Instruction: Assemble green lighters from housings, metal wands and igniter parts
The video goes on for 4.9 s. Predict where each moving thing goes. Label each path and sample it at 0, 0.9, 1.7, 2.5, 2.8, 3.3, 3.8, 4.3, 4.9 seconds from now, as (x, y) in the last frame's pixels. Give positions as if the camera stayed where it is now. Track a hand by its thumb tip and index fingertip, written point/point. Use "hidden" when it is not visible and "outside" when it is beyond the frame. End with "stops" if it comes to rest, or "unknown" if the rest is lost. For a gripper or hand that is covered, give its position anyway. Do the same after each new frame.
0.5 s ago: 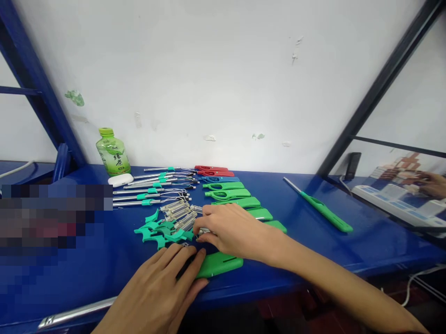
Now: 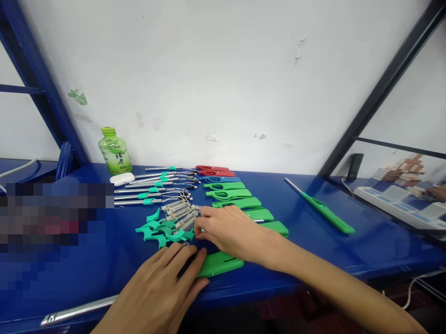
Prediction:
green lighter with metal wand: (213, 265) (215, 265) (215, 266) (215, 267) (224, 265) (228, 266) stops
left hand: (207, 278)/(210, 255) (205, 279)/(210, 255) (205, 277)/(210, 254) (200, 282)/(210, 256) (213, 283)/(228, 261) (218, 284)/(229, 265) (213, 278)/(231, 271) (210, 281)/(241, 270) (212, 280)/(241, 268)
right hand: (198, 233)/(200, 236) (241, 244)/(238, 253) (247, 256)/(235, 253) (243, 276)/(233, 251) (249, 279)/(236, 252) (260, 291)/(235, 251) (327, 235)/(315, 292) (286, 205)/(284, 246) (275, 206)/(269, 242)

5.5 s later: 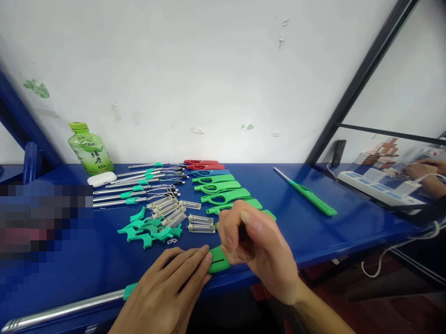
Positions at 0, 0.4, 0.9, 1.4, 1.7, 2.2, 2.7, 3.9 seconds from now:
small dark red screwdriver: (242, 233) (231, 228) (231, 229) (233, 230) (236, 230) (235, 229) (233, 225) (231, 227)
left hand: (195, 276)/(224, 267) (199, 273)/(222, 261) (199, 275)/(221, 261) (199, 277)/(216, 267) (201, 274)/(217, 263) (201, 275)/(217, 264) (199, 276)/(215, 266) (199, 276)/(215, 268)
right hand: (242, 214)/(230, 250) (238, 218)/(201, 234) (223, 231)/(216, 212) (233, 220)/(216, 207) (235, 218)/(220, 205) (236, 219)/(220, 204) (228, 224)/(219, 208) (231, 218)/(209, 204)

